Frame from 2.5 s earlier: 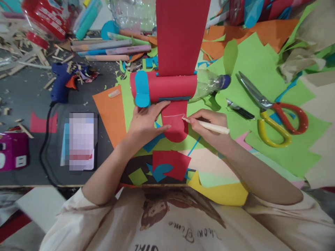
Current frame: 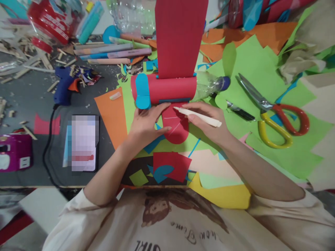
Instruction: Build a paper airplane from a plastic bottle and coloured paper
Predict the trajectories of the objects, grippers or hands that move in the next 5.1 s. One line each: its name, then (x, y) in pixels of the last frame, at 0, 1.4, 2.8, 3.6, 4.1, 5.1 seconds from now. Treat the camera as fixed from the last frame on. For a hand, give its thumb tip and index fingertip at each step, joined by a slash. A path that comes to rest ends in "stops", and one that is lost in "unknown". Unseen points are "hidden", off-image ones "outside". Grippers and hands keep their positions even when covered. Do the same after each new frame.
white marker pen: (198, 116) (195, 119) (194, 132) (202, 115) (198, 114) (206, 119)
left hand: (166, 126)/(168, 105) (166, 126)/(167, 105) (163, 120)/(168, 105) stops
right hand: (186, 115)/(180, 111) (182, 119)/(179, 118) (179, 136)/(178, 137) (191, 113)/(187, 111) (186, 115)/(181, 111) (192, 121)/(191, 124)

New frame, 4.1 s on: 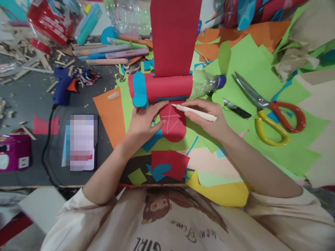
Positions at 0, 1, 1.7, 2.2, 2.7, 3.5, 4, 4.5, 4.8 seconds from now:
white marker pen: (195, 112) (203, 117) (208, 119) (207, 120) (193, 118) (187, 122) (201, 123) (208, 122) (196, 110)
right hand: (183, 113)/(179, 110) (189, 119)/(188, 123) (195, 124)/(195, 129) (196, 125)/(194, 130) (182, 117)/(179, 116) (177, 125)/(172, 124) (190, 128)/(190, 130) (195, 126)/(197, 130) (185, 110)/(184, 110)

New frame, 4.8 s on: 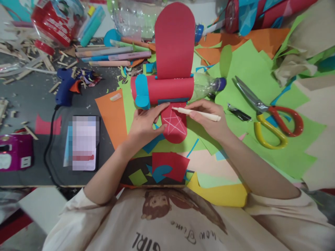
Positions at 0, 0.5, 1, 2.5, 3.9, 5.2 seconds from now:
right hand: (186, 113)/(185, 113) (186, 113)/(183, 113) (183, 119)/(180, 120) (186, 113)/(185, 115) (183, 119)/(182, 121) (186, 118)/(184, 120)

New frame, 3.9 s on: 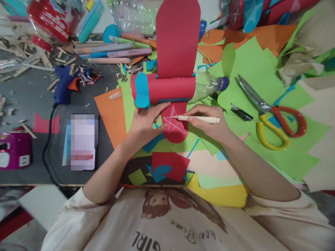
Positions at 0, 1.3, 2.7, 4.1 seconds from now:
right hand: (184, 119)/(183, 120) (187, 118)/(185, 120) (189, 116)/(187, 119) (190, 116)/(188, 119)

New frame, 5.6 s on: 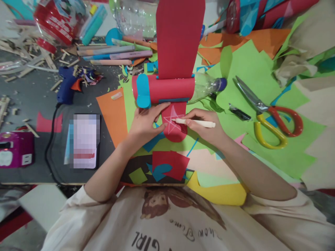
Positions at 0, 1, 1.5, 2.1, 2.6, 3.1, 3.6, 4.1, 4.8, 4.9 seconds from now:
white marker pen: (194, 123) (195, 124) (195, 121) (196, 122) (196, 125) (197, 122) (197, 122) stops
right hand: (183, 122)/(182, 125) (185, 123)/(186, 128) (184, 120)/(185, 124) (185, 120)/(186, 125) (187, 124)/(186, 129) (187, 121)/(187, 126) (188, 121)/(186, 125) (191, 118)/(188, 122) stops

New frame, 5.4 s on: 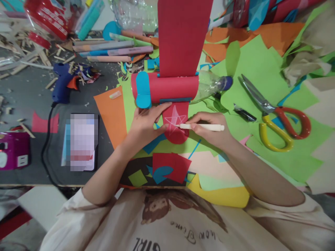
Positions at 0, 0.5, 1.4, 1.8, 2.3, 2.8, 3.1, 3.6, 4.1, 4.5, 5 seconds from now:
white marker pen: (200, 127) (202, 123) (203, 122) (202, 127) (203, 124) (205, 121) (204, 124) (207, 122) (203, 125) (205, 122) (206, 123)
right hand: (189, 126)/(189, 132) (191, 121)/(191, 126) (195, 119)/(192, 124) (192, 125)/(191, 131) (193, 121)/(192, 127) (196, 118)/(195, 124) (193, 122)/(193, 127) (197, 119)/(195, 125) (194, 124)/(193, 129) (194, 119)/(195, 125) (197, 121)/(195, 126)

